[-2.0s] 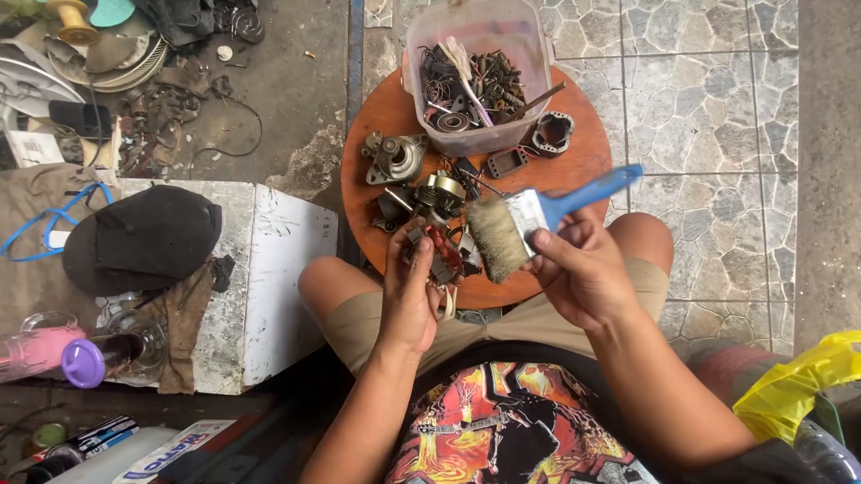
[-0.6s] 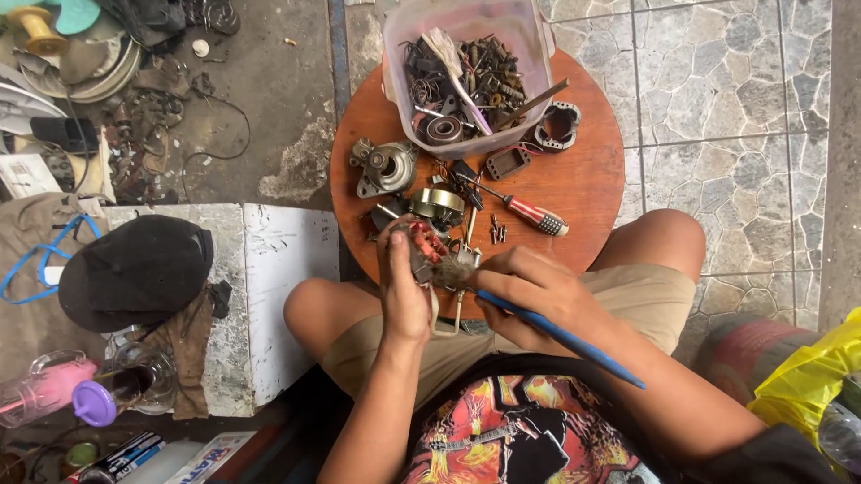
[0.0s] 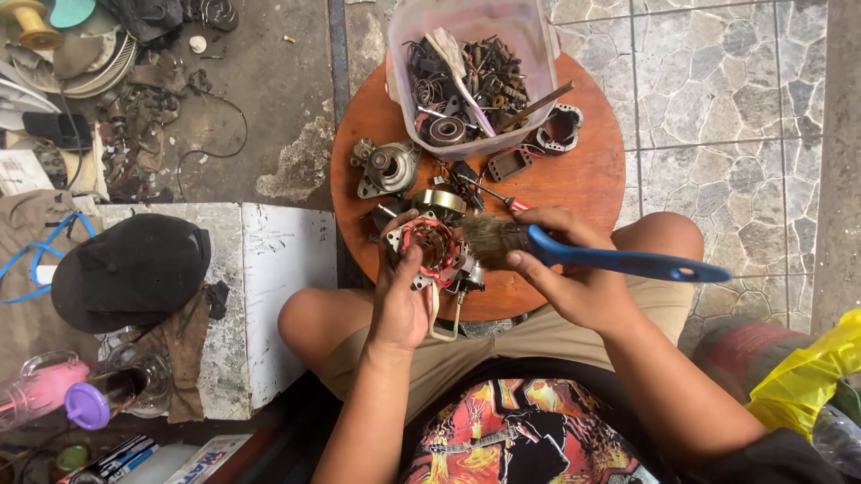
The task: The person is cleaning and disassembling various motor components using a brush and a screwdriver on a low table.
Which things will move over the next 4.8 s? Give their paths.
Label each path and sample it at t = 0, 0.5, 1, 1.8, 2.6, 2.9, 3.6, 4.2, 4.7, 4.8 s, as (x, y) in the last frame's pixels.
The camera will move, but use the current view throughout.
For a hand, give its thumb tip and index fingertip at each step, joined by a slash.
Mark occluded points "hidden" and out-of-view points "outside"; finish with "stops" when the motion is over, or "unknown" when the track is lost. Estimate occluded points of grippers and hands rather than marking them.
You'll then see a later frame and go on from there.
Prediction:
blue-handled paintbrush: (565, 251) (539, 241) (560, 233) (549, 233) (555, 240) (526, 309) (535, 268) (573, 204) (552, 229) (534, 233)
motor stator with red copper windings: (429, 249) (422, 266) (411, 261) (417, 240) (434, 247) (445, 243) (442, 251) (426, 245) (411, 250) (414, 252)
left hand: (420, 244)/(414, 206) (455, 294)/(437, 235) (428, 276)/(405, 223) (385, 227)/(409, 203) (463, 259)/(439, 213) (479, 268)/(445, 219) (459, 267)/(444, 217) (409, 245)/(410, 208) (380, 235)/(392, 220) (389, 234)/(399, 218)
right hand: (512, 252)/(517, 219) (497, 260)/(495, 234) (505, 257)/(508, 228) (492, 258)/(497, 225) (504, 248)/(500, 229) (482, 312)/(457, 285) (494, 264)/(481, 242) (515, 218)/(524, 186) (500, 246)/(500, 211) (473, 251)/(478, 209)

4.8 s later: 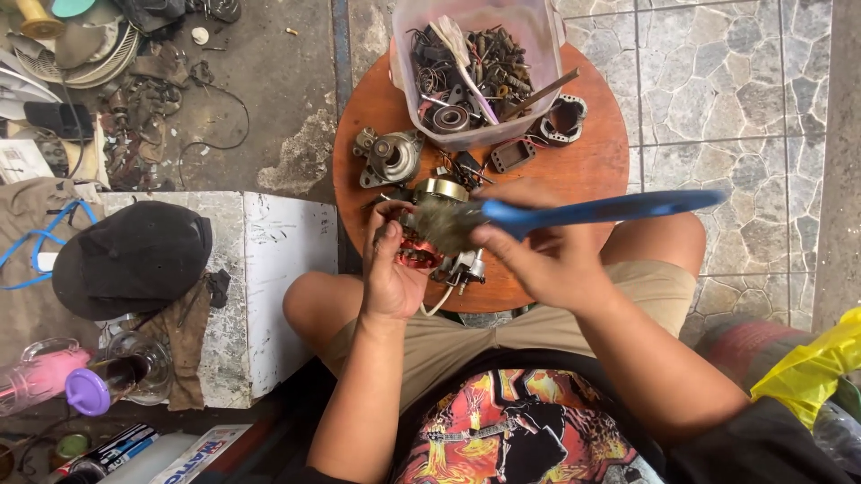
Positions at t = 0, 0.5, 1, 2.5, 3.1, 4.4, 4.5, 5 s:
blue-handled paintbrush: (535, 216) (565, 199) (563, 202) (534, 227) (544, 217) (579, 201) (583, 195) (513, 245)
motor stator with red copper windings: (416, 239) (411, 214) (413, 210) (425, 213) (440, 233) (418, 222) (417, 224) (428, 234)
left hand: (391, 221)/(401, 206) (374, 199)/(407, 191) (375, 202)/(403, 186) (433, 220)/(418, 177) (476, 258)/(428, 191) (461, 243)/(414, 192) (450, 236)/(413, 198) (407, 197)/(415, 196)
right hand: (475, 235)/(480, 193) (510, 218)/(517, 174) (509, 216)/(525, 163) (485, 226)/(488, 195) (485, 218)/(490, 183) (513, 219)/(526, 182) (525, 200)/(536, 159) (462, 233)/(463, 209)

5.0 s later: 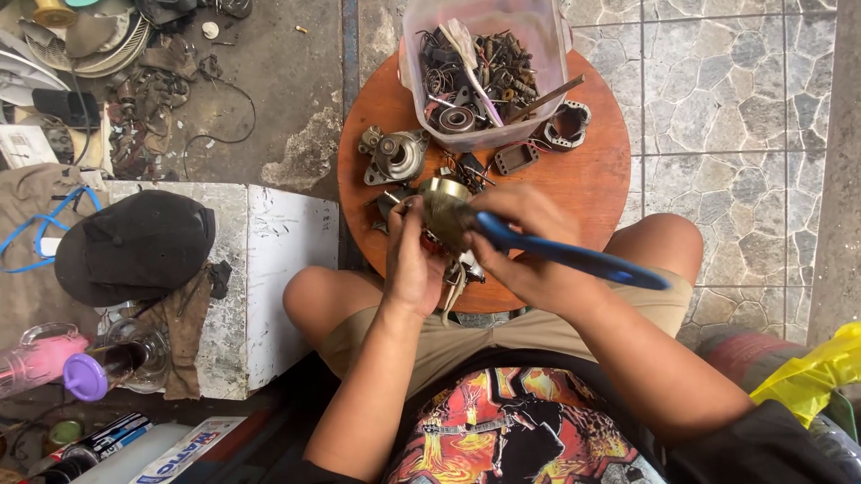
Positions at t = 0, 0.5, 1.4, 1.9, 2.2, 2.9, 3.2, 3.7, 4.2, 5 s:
blue-handled paintbrush: (519, 242) (531, 250) (523, 262) (572, 220) (520, 273) (561, 237) (560, 255) (565, 256) (558, 246) (579, 213)
motor stator with red copper windings: (433, 231) (424, 221) (417, 230) (445, 229) (432, 234) (443, 248) (434, 249) (431, 250) (431, 252) (413, 245)
left hand: (414, 194)/(421, 194) (398, 195)/(398, 195) (390, 205)/(409, 206) (403, 188)/(443, 190) (393, 194)/(428, 192) (396, 205)/(446, 209) (402, 215)/(453, 221) (388, 225)/(441, 211) (390, 242)/(436, 205) (353, 226)/(406, 198)
right hand: (469, 230)/(471, 206) (494, 249)/(490, 227) (497, 267)/(484, 240) (517, 204)/(527, 179) (472, 259)/(471, 240) (507, 229)/(515, 202) (497, 263)/(502, 237) (510, 265)/(506, 242) (506, 259)/(503, 238) (518, 216)/(529, 188)

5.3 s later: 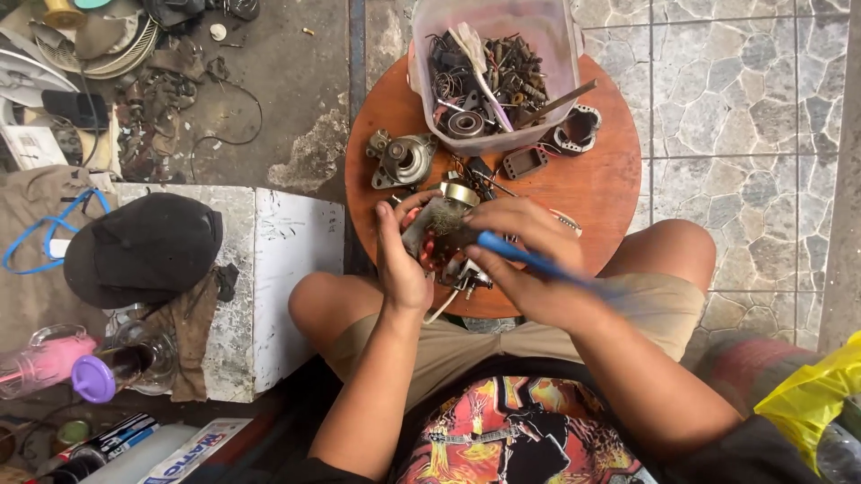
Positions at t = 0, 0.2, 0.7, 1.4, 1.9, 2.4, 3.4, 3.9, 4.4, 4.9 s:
blue-handled paintbrush: (511, 251) (541, 223) (550, 227) (537, 253) (547, 260) (527, 283) (561, 233) (545, 242) (568, 234) (571, 170)
motor stator with red copper windings: (428, 235) (420, 238) (432, 242) (416, 236) (419, 221) (436, 222) (444, 221) (429, 226) (431, 224) (438, 222)
left hand: (375, 203)/(432, 190) (359, 191)/(430, 179) (402, 207)/(440, 189) (370, 200)/(414, 198) (378, 185)/(414, 175) (416, 190)/(422, 181) (427, 197)/(447, 177) (421, 195)/(428, 192) (421, 194)/(427, 186) (409, 195)/(440, 177)
right hand: (463, 246)/(465, 221) (481, 222)/(486, 195) (496, 220)/(503, 189) (484, 244)/(492, 208) (499, 244)/(505, 214) (490, 262)/(481, 248) (502, 213)/(511, 177) (494, 234)/(499, 199) (505, 234)/(509, 204) (520, 203)/(532, 166)

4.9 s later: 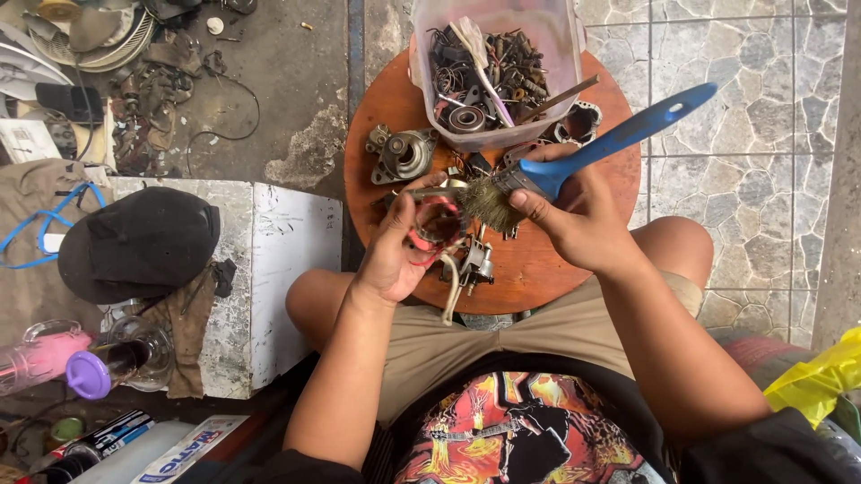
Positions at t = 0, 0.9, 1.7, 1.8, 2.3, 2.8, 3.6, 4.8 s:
blue-handled paintbrush: (568, 164) (492, 220) (576, 201) (566, 199) (546, 217) (534, 241) (567, 220) (487, 277)
motor stator with red copper windings: (436, 218) (452, 235) (443, 228) (444, 231) (422, 217) (439, 200) (431, 209) (430, 250)
left hand: (406, 190)/(437, 173) (423, 192)/(456, 194) (412, 193)/(441, 185) (421, 195)/(440, 184) (381, 183)/(420, 169) (428, 189)/(429, 159) (400, 187)/(414, 169) (377, 251)/(430, 223)
right hand: (517, 198)/(529, 161) (468, 237)/(461, 213) (507, 205)/(533, 181) (494, 213)/(514, 178) (492, 224)/(497, 194) (487, 229)/(503, 191) (522, 218)/(522, 187) (454, 280)/(460, 224)

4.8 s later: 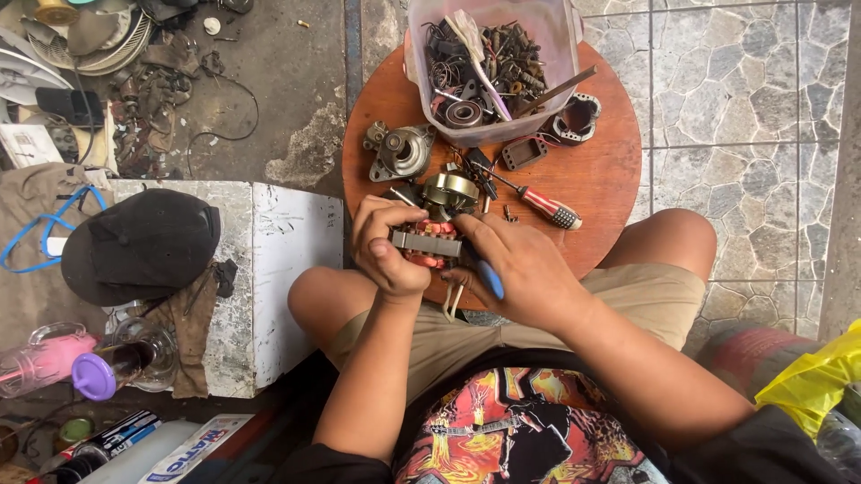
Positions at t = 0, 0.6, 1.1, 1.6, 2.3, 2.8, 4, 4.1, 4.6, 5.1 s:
blue-handled paintbrush: (484, 272) (480, 280) (467, 285) (578, 190) (554, 189) (514, 227) (559, 222) (556, 201) (550, 190) (526, 244)
motor stator with red copper windings: (426, 245) (425, 249) (429, 223) (416, 223) (418, 231) (421, 234) (427, 250) (427, 255) (427, 238) (407, 219)
left hand: (372, 246)/(426, 218) (374, 241)/(422, 224) (418, 218)/(427, 213) (401, 224)/(403, 200) (412, 234)/(410, 203) (453, 252)/(431, 207) (447, 277)/(423, 233) (445, 278)/(421, 240) (430, 247)/(413, 225) (396, 210)/(404, 216)
right hand: (451, 274)/(456, 218) (450, 269)/(454, 225) (450, 243)/(449, 224) (532, 186)/(543, 157) (495, 194)/(503, 152) (465, 235)/(456, 213) (491, 250)/(489, 213) (501, 220)/(499, 191) (484, 200)/(487, 167) (462, 248)/(467, 208)

